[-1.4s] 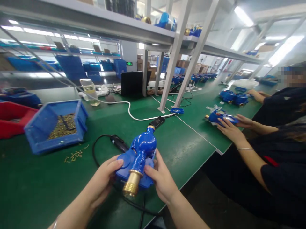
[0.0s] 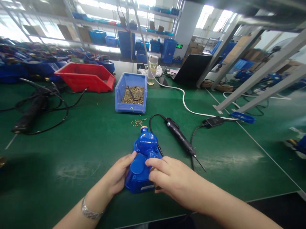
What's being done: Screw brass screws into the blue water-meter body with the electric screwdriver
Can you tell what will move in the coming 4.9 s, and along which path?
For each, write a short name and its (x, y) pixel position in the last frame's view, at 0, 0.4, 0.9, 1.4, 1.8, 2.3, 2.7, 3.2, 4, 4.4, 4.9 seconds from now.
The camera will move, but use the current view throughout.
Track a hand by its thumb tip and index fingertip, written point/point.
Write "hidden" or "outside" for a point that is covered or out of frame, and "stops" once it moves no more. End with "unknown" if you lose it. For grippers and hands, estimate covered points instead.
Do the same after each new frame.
blue water-meter body: (144, 162) (144, 165) (144, 165) (144, 165) (130, 153) (126, 149) stops
small brass screw: hidden hidden hidden hidden hidden hidden (146, 125) (141, 138) (136, 144) hidden hidden
small brass screw: hidden hidden hidden hidden hidden hidden hidden hidden hidden (144, 153) (143, 159)
left hand: (139, 152)/(145, 158) (141, 159)/(145, 157) (140, 159)/(144, 160) (136, 155)/(143, 160) (124, 153)/(129, 152) (119, 151)/(122, 153) (119, 151)/(123, 152) stops
right hand: (154, 187)/(153, 182) (156, 174)/(147, 173) (149, 174)/(149, 173) (144, 171)/(147, 172) (150, 123)/(146, 122) unknown

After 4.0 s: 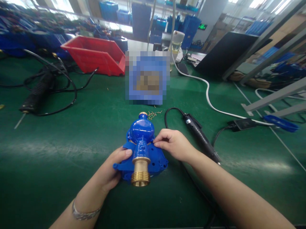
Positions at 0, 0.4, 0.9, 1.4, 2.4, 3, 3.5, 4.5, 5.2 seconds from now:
blue water-meter body: (141, 149) (141, 150) (141, 150) (141, 147) (135, 140) (134, 140) (132, 140) (133, 140) (150, 157)
small brass screw: hidden (164, 158) (162, 165) hidden hidden hidden hidden hidden hidden
small brass screw: hidden hidden hidden (160, 113) (142, 174) hidden hidden hidden hidden
left hand: (134, 150)/(138, 152) (135, 151)/(139, 154) (135, 151)/(140, 152) (133, 149)/(139, 148) (128, 150)/(128, 142) (127, 150)/(127, 141) (127, 151)/(125, 141) (128, 153)/(125, 142) (143, 159)/(147, 157)
right hand: (155, 144)/(155, 145) (165, 156)/(165, 155) (167, 165)/(162, 169) (163, 111)/(162, 113) (144, 175)/(145, 178) (140, 172)/(143, 176) (137, 172)/(143, 177) (136, 177)/(141, 175) (198, 134)/(201, 120)

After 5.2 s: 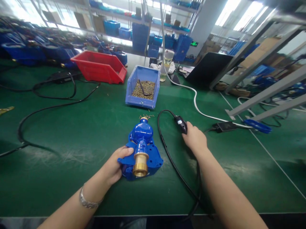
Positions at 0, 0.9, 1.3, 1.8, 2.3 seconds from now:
blue water-meter body: (142, 148) (151, 156) stops
black electric screwdriver: (188, 135) (213, 113) (201, 116) (199, 117) (272, 136)
left hand: (135, 149)/(140, 149) (147, 155)/(151, 152) (147, 156)/(150, 151) (147, 155)/(150, 151) (149, 156)/(151, 155)
right hand: (185, 133)/(188, 122) (184, 119)/(192, 107) (176, 124)/(182, 117) (176, 126)/(181, 119) (248, 126)/(255, 108)

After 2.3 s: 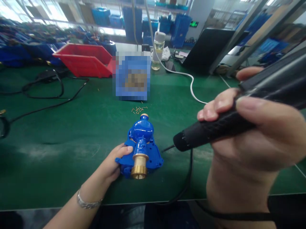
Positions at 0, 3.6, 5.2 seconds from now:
blue water-meter body: (141, 146) (147, 144) (151, 150)
black electric screwdriver: (249, 108) hidden (148, 145)
left hand: (136, 147)/(141, 146) (132, 153)/(133, 138) (134, 111)/(134, 112)
right hand: (227, 102)/(237, 78) (119, 144)/(130, 113) (174, 134)/(178, 97)

